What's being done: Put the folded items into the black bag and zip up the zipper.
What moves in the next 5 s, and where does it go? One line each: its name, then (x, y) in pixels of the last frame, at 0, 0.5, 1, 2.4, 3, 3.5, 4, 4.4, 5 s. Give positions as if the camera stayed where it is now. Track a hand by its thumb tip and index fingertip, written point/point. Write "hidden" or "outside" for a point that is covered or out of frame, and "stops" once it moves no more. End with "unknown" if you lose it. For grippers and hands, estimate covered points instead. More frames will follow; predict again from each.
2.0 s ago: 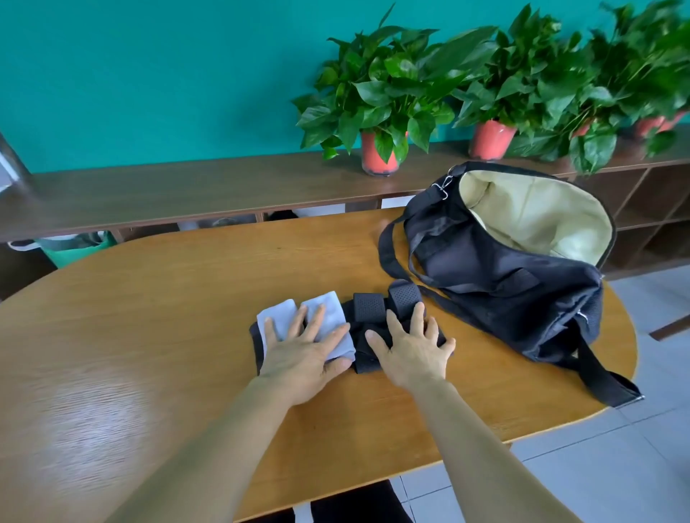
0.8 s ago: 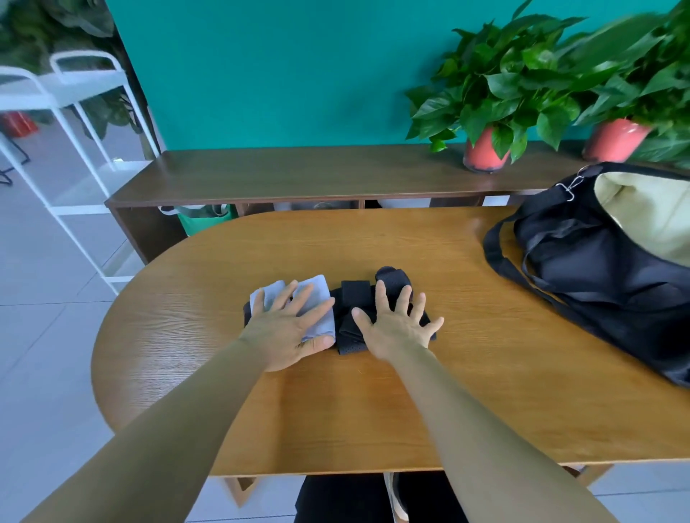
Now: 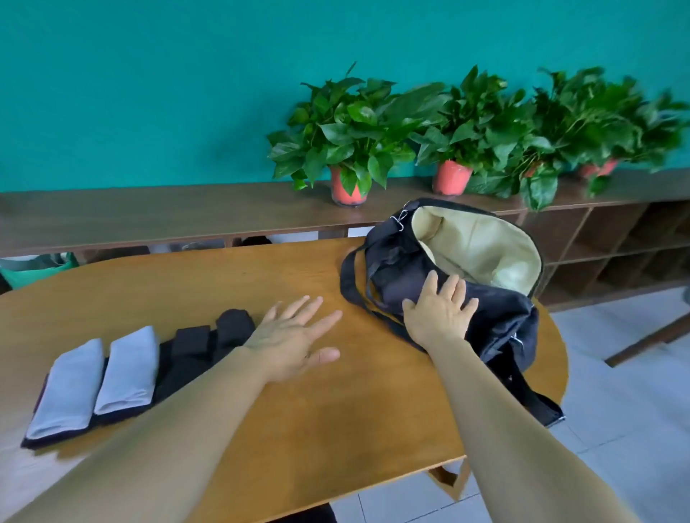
black duffel bag: (458, 278) (450, 281) (413, 310) (360, 336) (359, 331) (359, 331) (359, 331) (359, 331) (354, 317)
folded black band: hidden hidden hidden hidden (230, 363) (257, 332) (285, 302) (306, 279) (323, 290)
left hand: (339, 352)/(341, 307) (359, 315)/(369, 282) (306, 295)/(316, 264) (291, 321)/(289, 270) (202, 308)/(206, 275) (189, 371)/(203, 338) (205, 375)/(215, 347) (237, 303)/(243, 282) (266, 275)/(280, 274)
right hand: (408, 297)/(436, 270) (431, 296)/(424, 298) (348, 305)/(348, 313) (396, 302)/(394, 279) (332, 314)/(329, 307) (227, 360)/(237, 344) (237, 348)/(235, 330) (322, 272)/(316, 256) (339, 287)/(336, 287)

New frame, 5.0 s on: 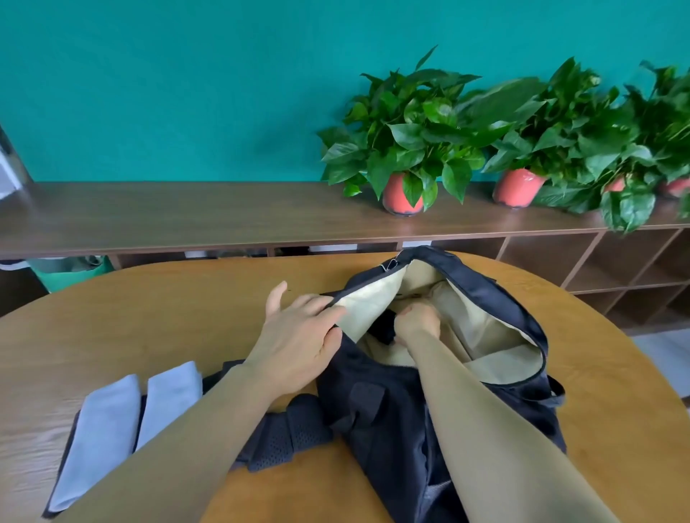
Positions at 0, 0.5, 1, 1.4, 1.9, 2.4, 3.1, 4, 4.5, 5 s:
black duffel bag: (431, 372) (429, 372) (434, 392) (439, 399) (439, 399) (439, 399) (441, 398) (438, 393) (434, 397) (445, 409)
folded black band: (309, 421) (309, 421) (309, 421) (309, 421) (309, 421) (304, 454) (418, 338) (406, 317) (409, 320) (414, 328)
left hand: (334, 321)/(343, 312) (323, 334)/(334, 308) (309, 343)/(331, 298) (236, 405)/(246, 356) (247, 441)/(258, 397) (250, 444)/(259, 400) (372, 351)/(363, 340) (371, 363)/(362, 325) (364, 359)/(362, 318) (225, 404)/(239, 356)
right hand: (403, 323)/(398, 322) (385, 326)/(383, 325) (398, 335)/(397, 337) (363, 350)/(349, 341) (319, 426)/(304, 398) (318, 461)/(319, 440) (458, 391)/(443, 358) (414, 338)/(404, 321) (434, 343)/(420, 321) (342, 376)/(331, 355)

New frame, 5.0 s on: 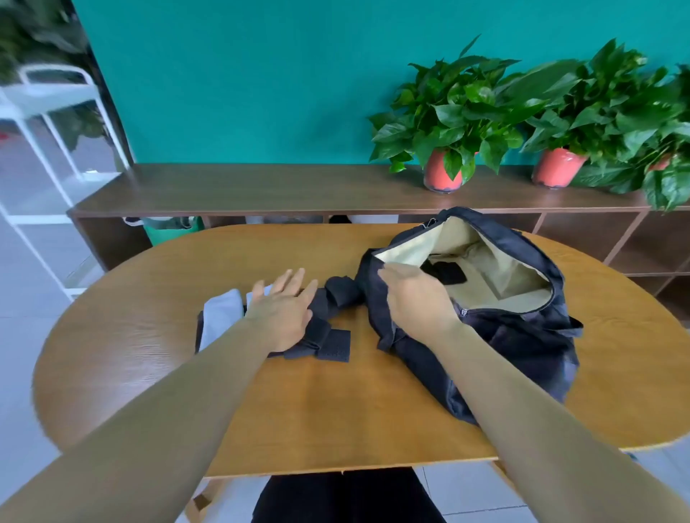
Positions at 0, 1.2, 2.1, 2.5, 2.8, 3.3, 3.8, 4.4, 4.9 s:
folded white towel: (257, 298) (297, 318) (275, 303) (269, 265) (242, 308) (225, 311) stops
folded black band: hidden (343, 308) (350, 319) (354, 300) (353, 302) (361, 283) (448, 274) (427, 286) (429, 288)
left hand: (307, 305)/(315, 276) (306, 326)/(319, 303) (295, 329)/(297, 328) (258, 295)/(277, 273) (254, 337)/(261, 328) (278, 322)/(275, 313) (379, 278)/(413, 246) (376, 284)/(394, 292) (331, 276)/(365, 262)
right hand: (392, 291)/(384, 277) (377, 338)/(367, 318) (386, 346)/(374, 334) (392, 331)/(378, 320) (392, 327)/(379, 319) (398, 297)/(388, 299) (477, 315)/(468, 293) (438, 309)/(433, 302) (447, 290)/(441, 289)

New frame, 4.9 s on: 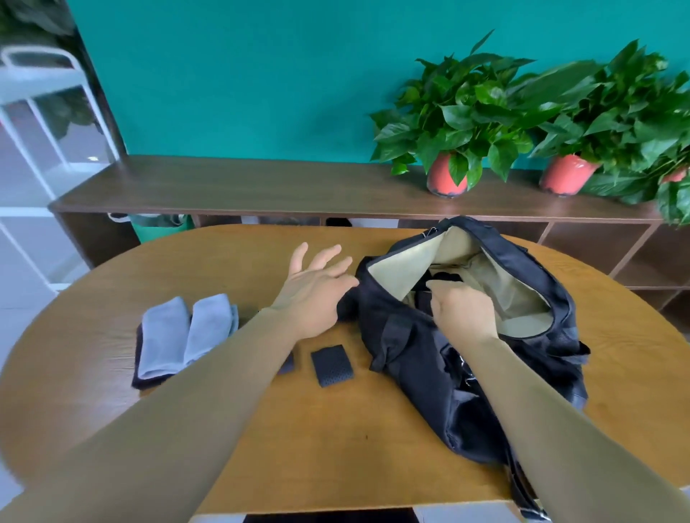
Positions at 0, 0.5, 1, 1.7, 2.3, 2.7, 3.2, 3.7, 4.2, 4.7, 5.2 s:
folded black band: (332, 364) (322, 366) (352, 327) (458, 299) stops
folded black band: (287, 362) (287, 362) (287, 362) (287, 362) (287, 362) (287, 362) (287, 362) (287, 361) (460, 318) (460, 323) (455, 318)
left hand: (323, 291)/(360, 276) (241, 341)/(275, 317) (295, 319)/(331, 283) (385, 297)/(427, 269) (377, 300)/(415, 285) (350, 309)/(392, 284) (216, 334)/(257, 295) (214, 339)/(255, 302) (357, 310)/(395, 276) (400, 334)/(420, 324) (397, 332)/(415, 321)
right hand: (448, 308)/(441, 307) (336, 378)/(322, 352) (374, 344)/(360, 334) (476, 312)/(465, 297) (474, 314)/(462, 308) (481, 324)/(466, 314) (292, 364)/(276, 325) (302, 377)/(290, 360) (476, 334)/(466, 313) (477, 366)/(475, 351) (474, 333)/(460, 312)

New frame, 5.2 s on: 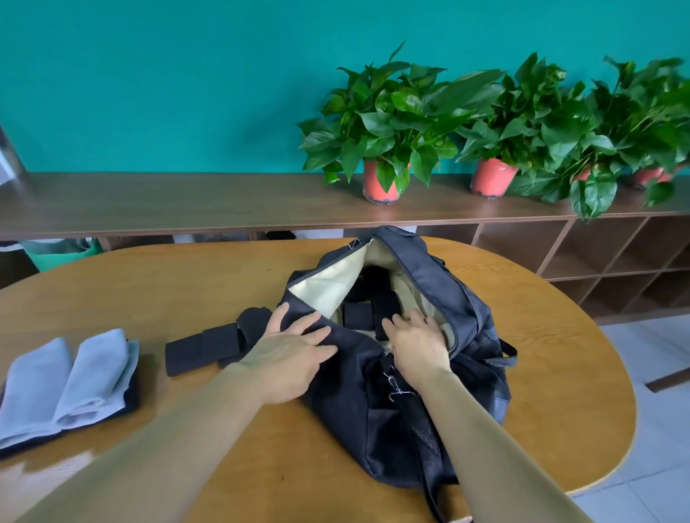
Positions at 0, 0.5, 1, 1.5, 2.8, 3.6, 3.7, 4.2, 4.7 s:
folded black band: (220, 341) (220, 341) (218, 340) (205, 342) (360, 289) hidden hidden hidden hidden
folded black band: (230, 360) (230, 360) (230, 360) (230, 360) (230, 360) (230, 360) (230, 360) (206, 369) (325, 300)
left hand: (318, 352)/(339, 337) (166, 354)/(196, 324) (113, 367)/(148, 341) (131, 362)/(160, 330) (266, 313)/(301, 284) (119, 360)/(152, 314) (106, 366)/(140, 320) (126, 363)/(159, 322) (247, 325)/(270, 287)
right hand: (403, 343)/(390, 322) (318, 345)/(299, 318) (234, 369)/(229, 334) (220, 353)/(219, 346) (368, 306)/(356, 288) (243, 351)/(236, 325) (224, 363)/(209, 322) (228, 369)/(216, 369) (351, 334)/(330, 309)

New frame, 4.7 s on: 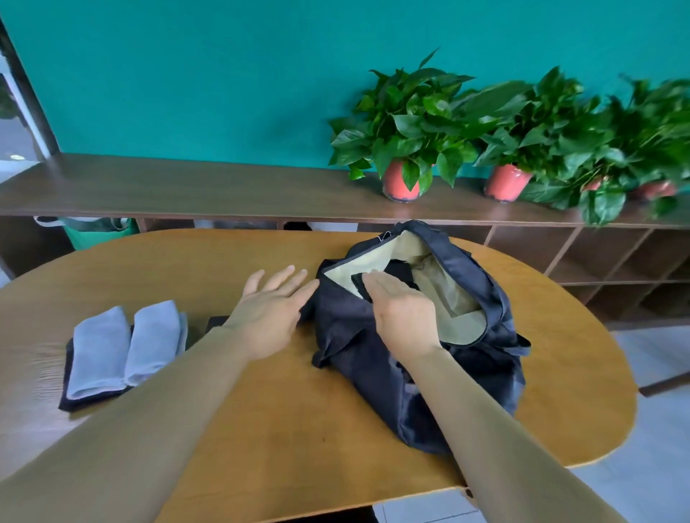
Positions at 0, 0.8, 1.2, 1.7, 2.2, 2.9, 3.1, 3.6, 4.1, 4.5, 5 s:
folded black band: (363, 285) (401, 270) hidden hidden hidden hidden hidden hidden hidden hidden hidden
folded black band: (217, 322) (217, 322) (217, 322) (217, 322) (238, 340) (396, 294) (386, 285) hidden hidden hidden hidden
rounded black fabric piece: (307, 308) (307, 308) (307, 308) (307, 308) (307, 308) (307, 308) (307, 308) (307, 308) (307, 308) (286, 308) (278, 310)
left hand: (294, 303)/(315, 269) (324, 295)/(342, 267) (262, 297)/(282, 264) (150, 333)/(176, 295) (170, 329)/(197, 291) (321, 305)/(346, 274) (321, 305)/(346, 275) (302, 304)/(332, 273) (194, 324)/(222, 285) (180, 326)/(207, 290) (204, 328)/(234, 288)
right hand: (386, 317)/(368, 293) (404, 294)/(405, 265) (375, 298)/(368, 274) (219, 344)/(221, 308) (265, 351)/(255, 344) (415, 335)/(405, 317) (404, 317)/(394, 305) (402, 309)/(389, 285) (293, 332)/(283, 302) (301, 322)/(292, 304) (296, 314)/(284, 282)

